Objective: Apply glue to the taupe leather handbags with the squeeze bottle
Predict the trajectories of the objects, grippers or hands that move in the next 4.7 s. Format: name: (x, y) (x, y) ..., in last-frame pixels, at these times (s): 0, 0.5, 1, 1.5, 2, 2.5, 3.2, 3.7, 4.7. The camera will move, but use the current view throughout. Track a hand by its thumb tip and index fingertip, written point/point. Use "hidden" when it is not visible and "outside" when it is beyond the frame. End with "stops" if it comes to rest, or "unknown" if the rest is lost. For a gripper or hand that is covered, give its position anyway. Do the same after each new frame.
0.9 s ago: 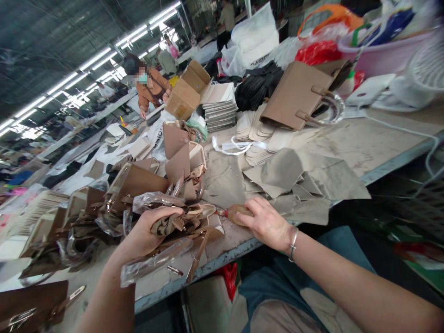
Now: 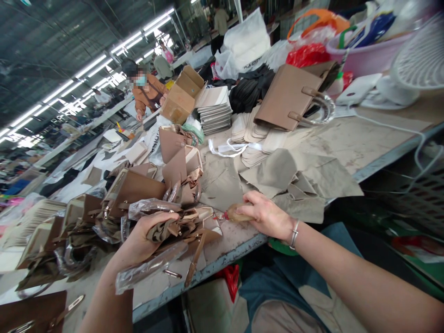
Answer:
squeeze bottle of amber glue with red nozzle: (237, 214) (241, 219) (240, 221) (239, 217) (240, 219) (242, 228) (243, 231) (242, 228) (243, 227)
small taupe leather handbag with wrapped handles: (183, 233) (184, 236) (183, 241) (182, 240) (182, 241) (181, 240) (184, 255) stops
left hand: (173, 234)/(179, 219) (173, 241)/(178, 223) (168, 243)/(174, 233) (167, 245)/(175, 232) (168, 241)/(175, 229) (169, 240)/(176, 226) (169, 284)/(180, 265) (174, 297)/(187, 279) (171, 293)/(185, 273)
right hand: (249, 216)/(236, 216) (253, 216)/(239, 220) (251, 221)/(236, 223) (253, 217)/(237, 219) (253, 219)/(240, 223) (256, 225)/(244, 228) stops

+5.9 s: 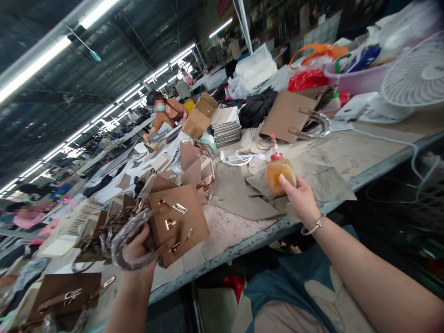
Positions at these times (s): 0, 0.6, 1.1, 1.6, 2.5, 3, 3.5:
small taupe leather handbag with wrapped handles: (173, 225) (194, 224) (216, 230) (215, 246) (226, 243) (230, 239) (227, 241)
left hand: (151, 226)/(166, 216) (173, 238)/(173, 230) (198, 247)/(200, 236) (229, 283)/(225, 272) unknown
right hand: (281, 177)/(279, 175) (279, 189)/(298, 169) (221, 264)/(216, 265) (233, 264)/(235, 248) (247, 255)/(244, 249) (257, 273)/(255, 271) (263, 242)/(258, 225)

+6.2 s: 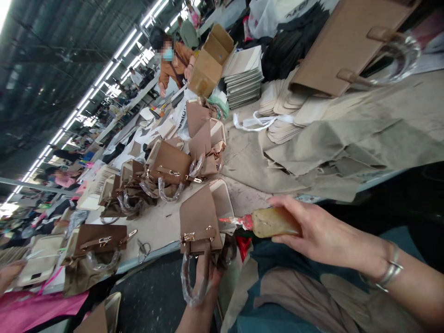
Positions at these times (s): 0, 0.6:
squeeze bottle of amber glue with red nozzle: (272, 222) (288, 207)
right hand: (280, 235)/(267, 209) (296, 204)/(285, 194)

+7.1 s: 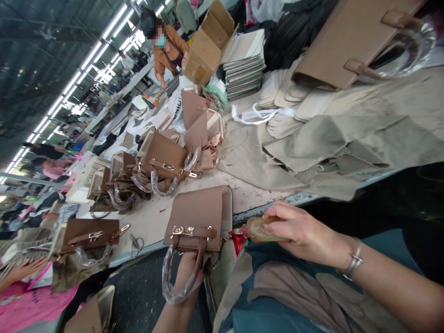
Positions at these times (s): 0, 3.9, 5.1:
squeeze bottle of amber glue with red nozzle: (264, 229) (262, 210) (263, 213)
small taupe leather handbag with wrapped handles: hidden (201, 204) (207, 186)
right hand: (279, 232)/(271, 240) (268, 215)/(264, 216) (276, 216)/(262, 219)

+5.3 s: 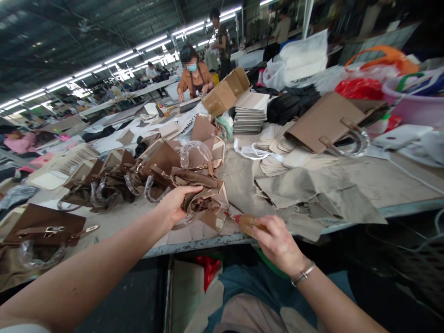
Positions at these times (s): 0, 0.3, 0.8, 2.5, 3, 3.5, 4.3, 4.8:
squeeze bottle of amber glue with red nozzle: (250, 226) (249, 229) (252, 233) (257, 221) (258, 215) (261, 210) (257, 214) (265, 194)
small taupe leather handbag with wrapped handles: (205, 202) (206, 202) (207, 202) (214, 200) stops
left hand: (204, 191)/(204, 187) (206, 189)/(206, 186) (208, 188)/(209, 184) (214, 184)/(215, 181) (212, 183)/(211, 179) stops
right hand: (260, 235)/(248, 233) (259, 237)/(249, 237) (263, 241)/(253, 244) (266, 228)/(258, 227) (268, 225)/(257, 223) (273, 218)/(260, 215) (267, 222)/(258, 221) (274, 204)/(265, 202)

